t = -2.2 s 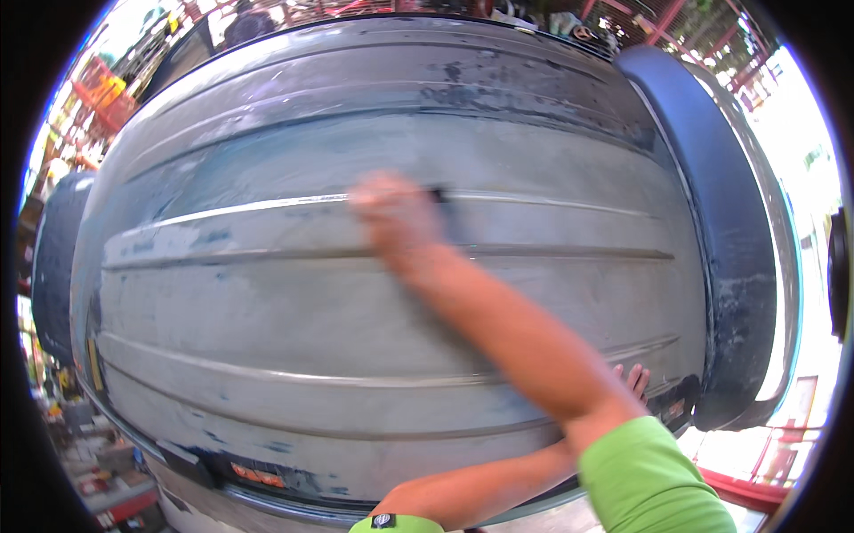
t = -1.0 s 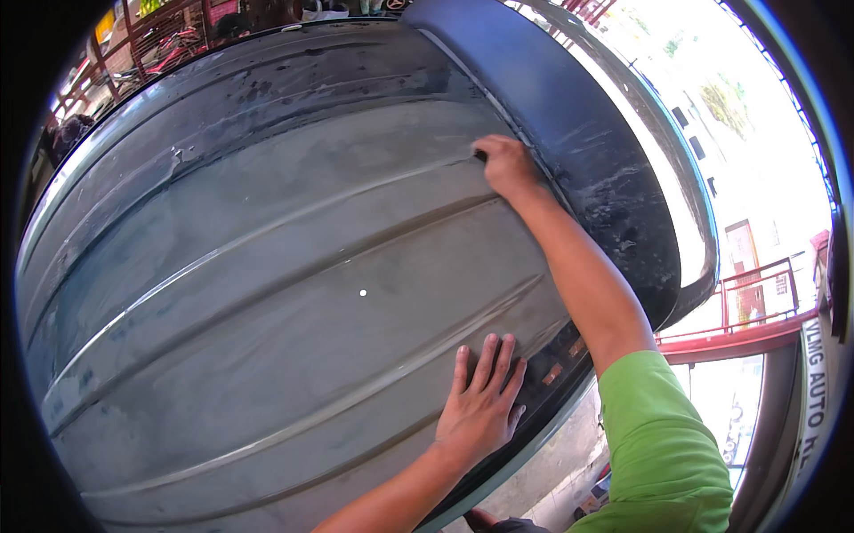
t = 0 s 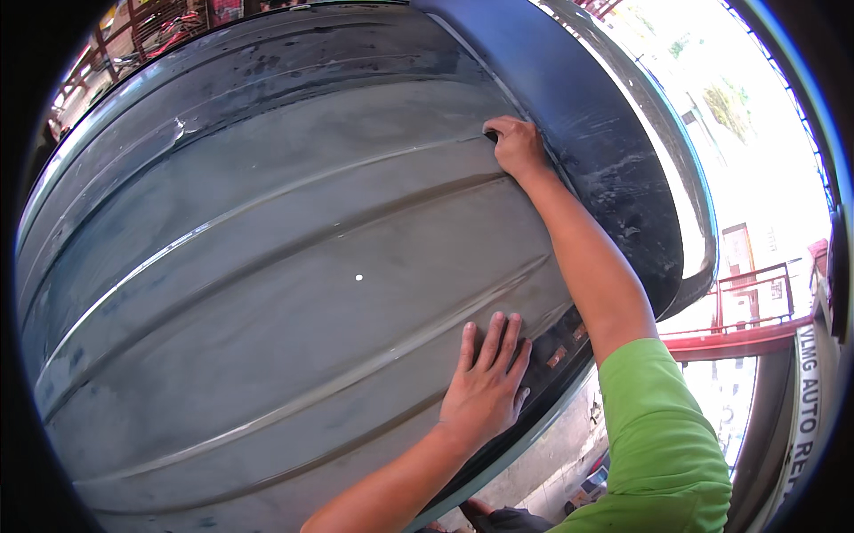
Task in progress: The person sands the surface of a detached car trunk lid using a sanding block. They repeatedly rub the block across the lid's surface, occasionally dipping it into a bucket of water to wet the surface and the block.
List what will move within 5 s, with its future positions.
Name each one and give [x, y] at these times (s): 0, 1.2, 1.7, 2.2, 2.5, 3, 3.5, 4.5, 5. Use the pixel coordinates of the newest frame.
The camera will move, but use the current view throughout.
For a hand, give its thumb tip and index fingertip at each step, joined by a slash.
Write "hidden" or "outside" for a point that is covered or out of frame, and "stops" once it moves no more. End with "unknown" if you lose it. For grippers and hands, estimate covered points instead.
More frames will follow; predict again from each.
black sandpaper sanding block: [492, 135] [495, 134] [306, 174] [386, 147] [453, 142] [444, 138] [472, 143] [485, 140] [472, 136]
right hand: [492, 132]/[474, 128] [489, 131]/[473, 124] [280, 200]/[278, 204] [366, 171]/[353, 170] [431, 148]/[413, 143] [453, 143]/[430, 139] [461, 142]/[449, 140] [470, 145]/[457, 138] [459, 145]/[444, 143]

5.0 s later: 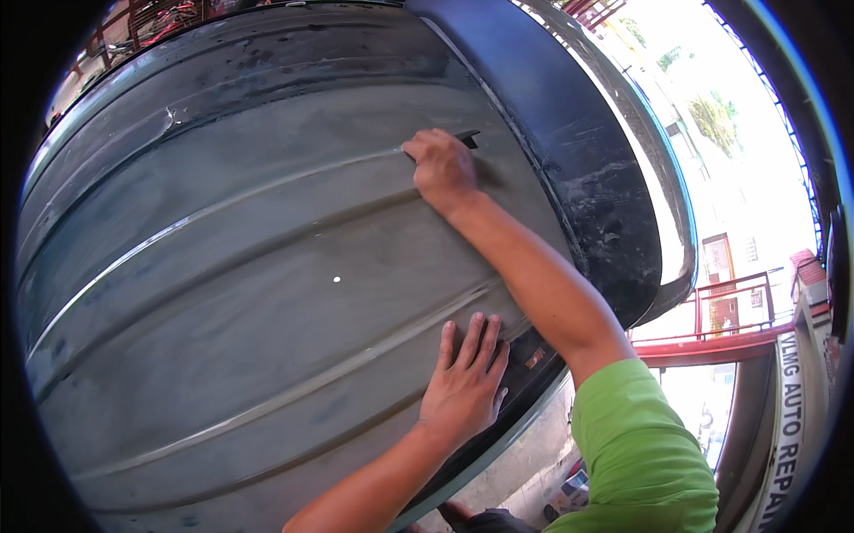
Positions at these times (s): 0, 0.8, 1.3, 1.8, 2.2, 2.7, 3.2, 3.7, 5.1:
black sandpaper sanding block: [456, 140] [468, 142] [472, 141] [478, 142] [284, 176] [376, 156] [467, 146] [467, 142] [152, 229]
right hand: [443, 148]/[429, 146] [462, 143]/[447, 141] [454, 142]/[441, 139] [429, 145]/[421, 148] [251, 215]/[249, 217] [366, 170]/[351, 165] [460, 150]/[444, 143] [458, 146]/[441, 141] [129, 262]/[137, 269]

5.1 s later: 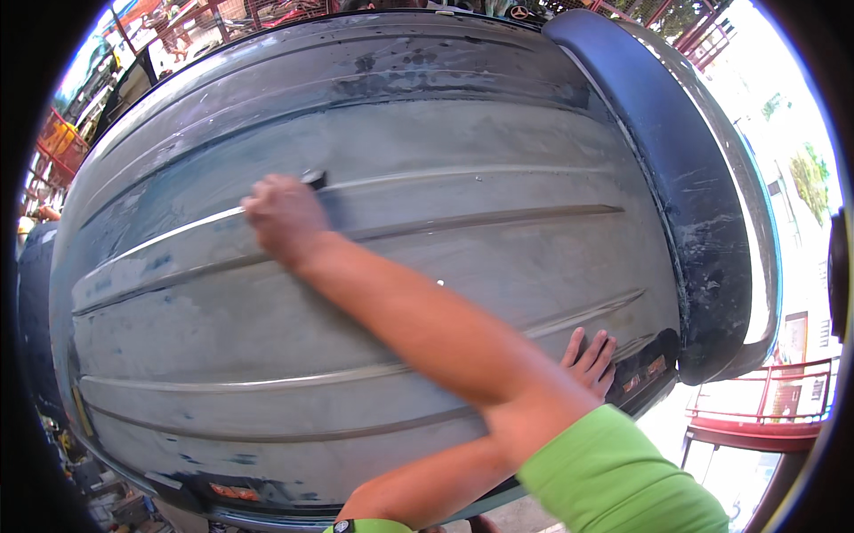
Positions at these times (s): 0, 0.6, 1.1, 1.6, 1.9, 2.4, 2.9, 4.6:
black sandpaper sanding block: [310, 183] [636, 225] [531, 278] [397, 202] [309, 188] [353, 188] [306, 197] [411, 179]
left hand: [600, 398]/[609, 366] [613, 357]/[601, 307] [550, 309]/[537, 286] [374, 216]/[377, 197] [288, 202]/[303, 187] [350, 195]/[359, 186] [311, 205]/[322, 187] [382, 199]/[392, 185]
right hand: [276, 206]/[283, 215] [637, 218]/[633, 203] [544, 203]/[523, 214] [519, 206]/[524, 230] [502, 212]/[507, 228] [500, 217]/[505, 225] [498, 218]/[505, 229] [499, 215]/[512, 221]

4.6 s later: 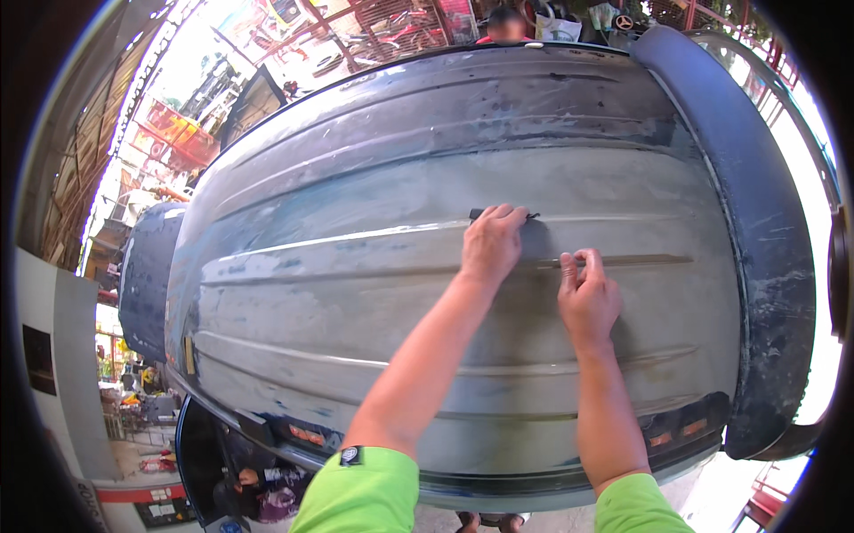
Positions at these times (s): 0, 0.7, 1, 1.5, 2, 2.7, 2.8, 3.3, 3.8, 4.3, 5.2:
black sandpaper sanding block: [496, 215] [365, 227] [565, 207] [505, 217] [473, 217] [569, 204] [522, 208] [650, 203] [403, 225] [381, 222] [457, 232]
left hand: [471, 230]/[480, 218] [375, 233]/[384, 222] [572, 230]/[579, 218] [513, 226]/[524, 215] [486, 223]/[498, 209] [568, 226]/[580, 213] [526, 222]/[542, 209] [648, 225]/[658, 219] [411, 229]/[421, 218] [382, 228]/[397, 216] [480, 262]/[460, 225]
right hand: [561, 254]/[576, 260] [560, 252]/[574, 255] [579, 244]/[588, 243] [602, 250]/[608, 245] [622, 265]/[623, 255] [624, 262]/[622, 253] [622, 262]/[622, 254] [652, 277]/[647, 264] [629, 266]/[624, 257] [626, 264]/[619, 257] [620, 247]/[614, 244]

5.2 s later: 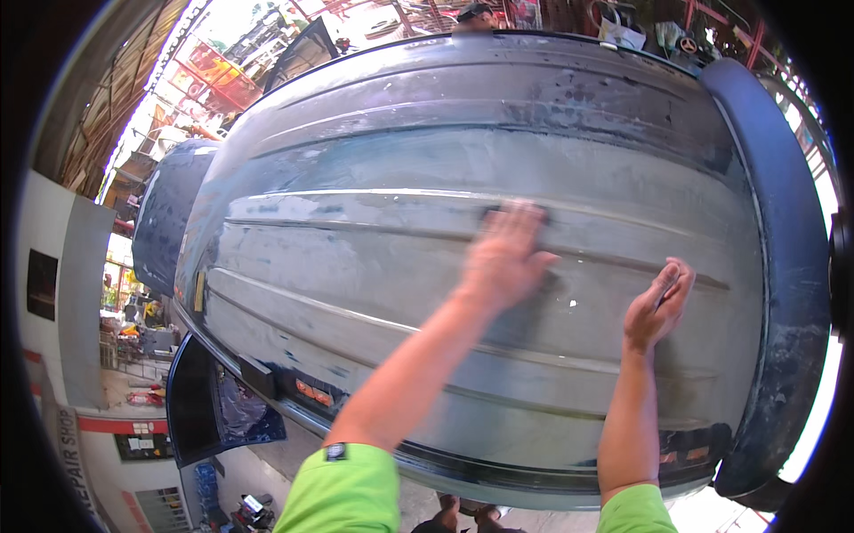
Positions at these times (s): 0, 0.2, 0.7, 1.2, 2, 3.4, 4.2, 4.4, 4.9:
black sandpaper sanding block: [514, 215] [370, 212] [478, 217] [490, 224] [521, 225] [338, 240] [471, 245] [303, 239] [363, 282]
left hand: [532, 249]/[517, 208] [437, 219]/[406, 196] [475, 231]/[432, 197] [504, 247]/[464, 201] [532, 266]/[506, 218] [393, 240]/[354, 221] [510, 275]/[468, 234] [344, 222]/[313, 221] [433, 297]/[393, 261]
right hand: [673, 263]/[666, 259] [665, 261]/[658, 258] [657, 256]/[650, 254] [642, 249]/[640, 257] [645, 248]/[641, 255] [643, 247]/[639, 251] stops

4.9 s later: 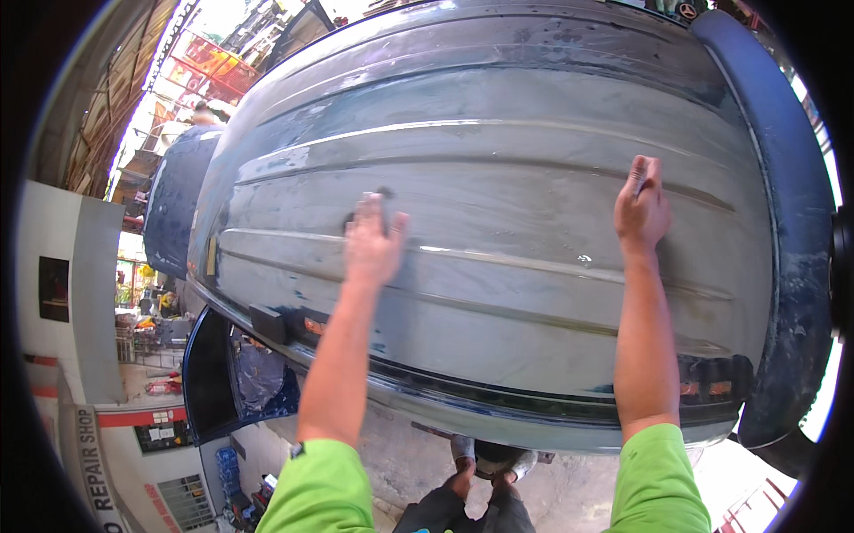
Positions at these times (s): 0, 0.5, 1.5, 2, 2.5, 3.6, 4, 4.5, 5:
black sandpaper sanding block: [368, 209] [331, 202] [556, 241] [549, 242] hidden [557, 334] [616, 377] [642, 392] [646, 397]
left hand: [437, 218]/[398, 190] [376, 192]/[343, 183] [378, 241]/[354, 212] [378, 239]/[354, 211] stops
right hand: [638, 155]/[637, 164] [631, 152]/[631, 162] [555, 234]/[560, 219] [537, 248]/[551, 229] [537, 345]/[530, 313] [538, 352]/[557, 320] [571, 383]/[594, 355] [581, 388]/[609, 367] [611, 402]/[637, 375]

